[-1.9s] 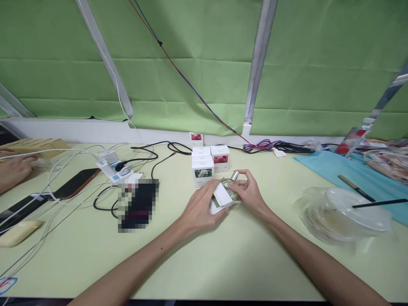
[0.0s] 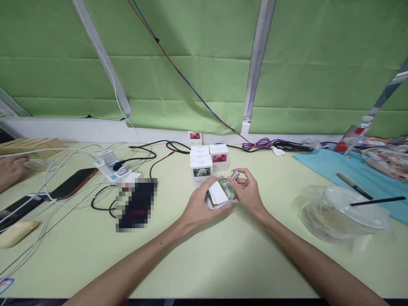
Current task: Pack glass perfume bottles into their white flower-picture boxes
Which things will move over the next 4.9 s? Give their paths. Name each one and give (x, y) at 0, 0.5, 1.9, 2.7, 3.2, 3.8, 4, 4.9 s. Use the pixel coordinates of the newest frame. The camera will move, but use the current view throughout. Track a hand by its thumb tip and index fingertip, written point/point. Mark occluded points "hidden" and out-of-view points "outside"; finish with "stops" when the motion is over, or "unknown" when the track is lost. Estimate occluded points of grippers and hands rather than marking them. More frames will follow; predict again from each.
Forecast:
right hand: (228, 178)/(233, 174) (230, 176)/(236, 174) (228, 177)/(233, 176) (228, 181)/(234, 180) (227, 181)/(230, 181) (226, 182)/(229, 184) stops

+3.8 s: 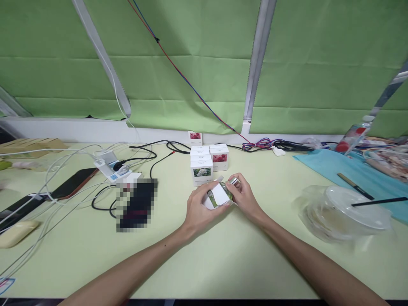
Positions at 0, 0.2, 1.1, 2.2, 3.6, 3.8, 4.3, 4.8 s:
right hand: (226, 182)/(230, 184) (227, 183)/(230, 185) (226, 182)/(229, 185) (224, 186)/(227, 189) (226, 187)/(223, 193) stops

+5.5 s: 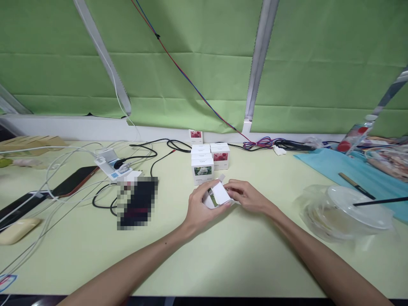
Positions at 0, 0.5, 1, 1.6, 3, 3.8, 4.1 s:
left hand: (229, 203)/(220, 183) (230, 204)/(222, 184) (231, 205)/(223, 183) (231, 205)/(224, 183) (230, 206)/(222, 184) (226, 202)/(220, 177) (222, 196)/(213, 169)
right hand: (227, 191)/(219, 195) (227, 191)/(219, 194) (227, 192)/(218, 195) (226, 194)/(219, 197) (229, 179)/(226, 178) (233, 182)/(232, 175) (233, 178)/(231, 172)

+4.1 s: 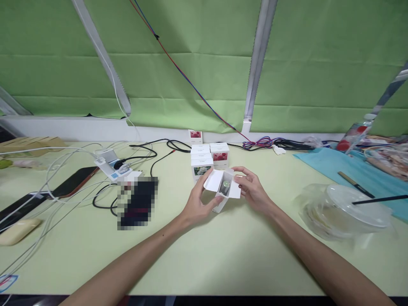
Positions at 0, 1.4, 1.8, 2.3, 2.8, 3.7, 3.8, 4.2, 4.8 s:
left hand: (222, 196)/(213, 169) (208, 188)/(209, 174) (210, 187)/(209, 176) (212, 189)/(210, 179) (218, 196)/(208, 183) (219, 195)/(207, 188) (220, 195)/(206, 188) (219, 194)/(208, 176) (220, 194)/(209, 171)
right hand: (233, 178)/(231, 172) (221, 198)/(224, 169) (219, 203)/(223, 170) (219, 200)/(223, 168) (221, 202)/(222, 168) (219, 201)/(221, 169) (220, 200)/(222, 168) (221, 200)/(221, 170) (222, 197)/(221, 171)

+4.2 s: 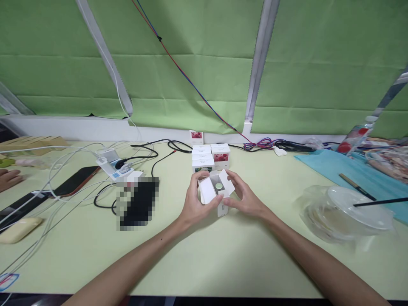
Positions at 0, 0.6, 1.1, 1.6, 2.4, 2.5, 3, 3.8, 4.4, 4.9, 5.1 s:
left hand: (220, 195)/(209, 176) (221, 194)/(210, 171) (220, 192)/(215, 175) (223, 195)/(216, 174) (223, 195)/(216, 176) (224, 195)/(216, 176) (224, 195)/(216, 176) (223, 196)/(220, 179) stops
right hand: (222, 200)/(222, 170) (223, 198)/(222, 172) (242, 177)/(233, 171) (240, 183)/(230, 179) (232, 190)/(219, 181) (232, 190)/(219, 182) (232, 192)/(219, 185) stops

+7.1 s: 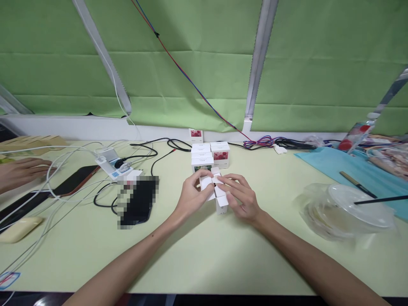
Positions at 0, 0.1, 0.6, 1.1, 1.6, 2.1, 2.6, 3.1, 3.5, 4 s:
right hand: (228, 194)/(217, 184) (229, 193)/(216, 185) (229, 192)/(216, 184) (229, 192)/(216, 184) (228, 192)/(216, 185) (227, 192)/(215, 186) (229, 193)/(217, 179) (232, 193)/(218, 179) (227, 199)/(221, 177) (225, 191)/(225, 172)

